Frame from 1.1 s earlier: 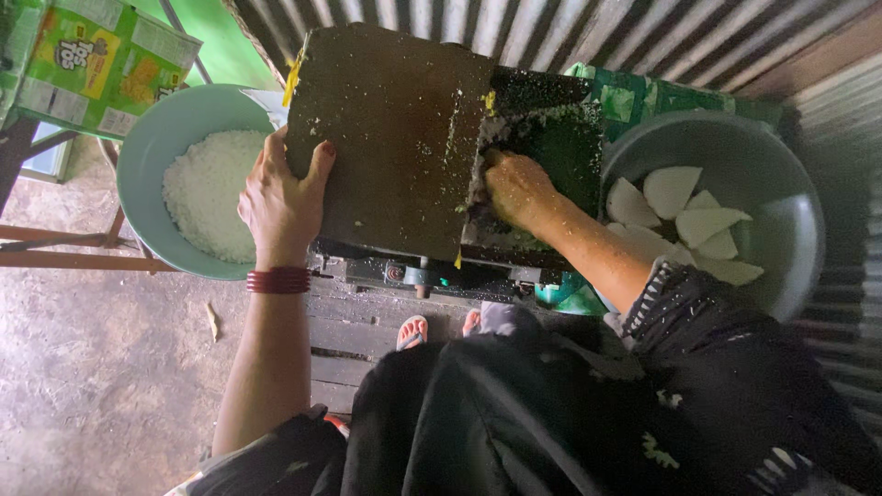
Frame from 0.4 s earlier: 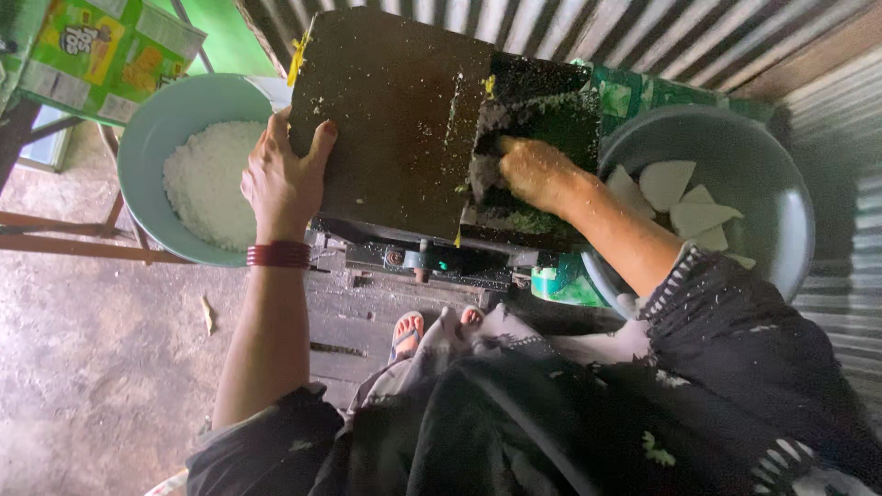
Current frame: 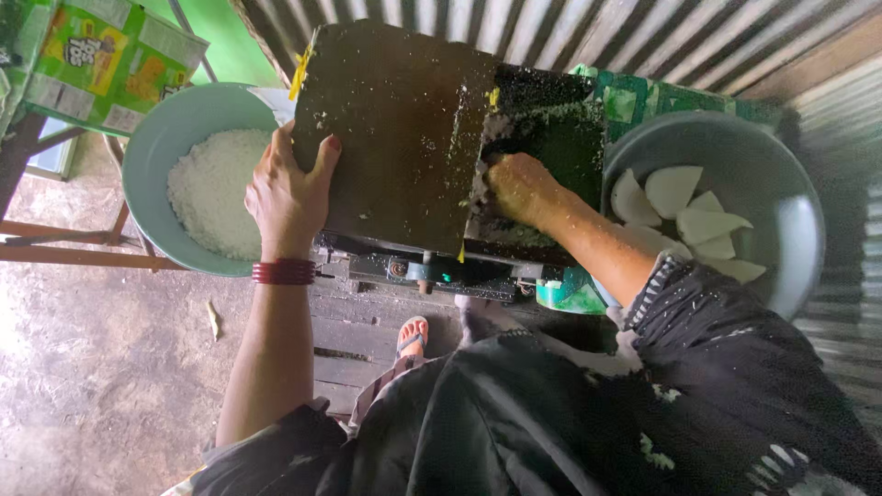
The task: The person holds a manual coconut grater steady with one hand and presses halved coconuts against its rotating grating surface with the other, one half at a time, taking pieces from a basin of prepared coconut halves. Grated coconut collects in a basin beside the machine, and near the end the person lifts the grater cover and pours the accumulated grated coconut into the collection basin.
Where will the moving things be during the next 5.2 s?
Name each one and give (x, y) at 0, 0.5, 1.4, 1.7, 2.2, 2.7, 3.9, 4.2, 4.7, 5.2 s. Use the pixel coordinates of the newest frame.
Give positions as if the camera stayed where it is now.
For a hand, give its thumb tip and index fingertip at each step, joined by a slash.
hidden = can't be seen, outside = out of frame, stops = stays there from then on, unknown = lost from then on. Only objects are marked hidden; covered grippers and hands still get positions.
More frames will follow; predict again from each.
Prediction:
large white coconut wedge: (631, 200) (631, 200) (631, 200) (631, 200) (639, 177) (684, 149) (507, 167) (500, 163) (494, 166) (492, 168)
left hand: (335, 141)/(295, 121) (333, 137)/(292, 120) (330, 145)/(287, 127) (318, 153)/(278, 139) (318, 147)/(281, 131) (331, 136)/(290, 121) (334, 139)/(294, 125) stops
right hand: (503, 193)/(503, 189) (508, 193)/(504, 185) (491, 188)/(493, 189) (508, 167)/(511, 160) (616, 192)/(624, 163) (712, 173)/(714, 124) (541, 183)/(546, 181) (531, 175)/(540, 173) (514, 181)/(521, 170) (519, 177)/(524, 172)

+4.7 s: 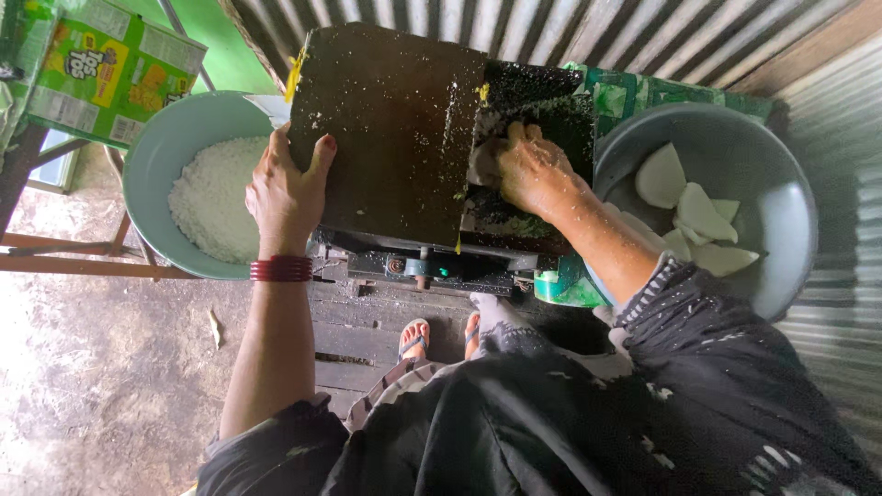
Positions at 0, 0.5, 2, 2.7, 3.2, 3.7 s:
large white coconut wedge: (487, 163) (485, 166) (482, 189) (475, 191) (476, 183) (475, 191)
right hand: (507, 177)/(514, 166) (513, 175)/(517, 169) (511, 197)/(513, 194) (498, 196)/(494, 195) (499, 186)/(488, 175) (495, 200)/(493, 197)

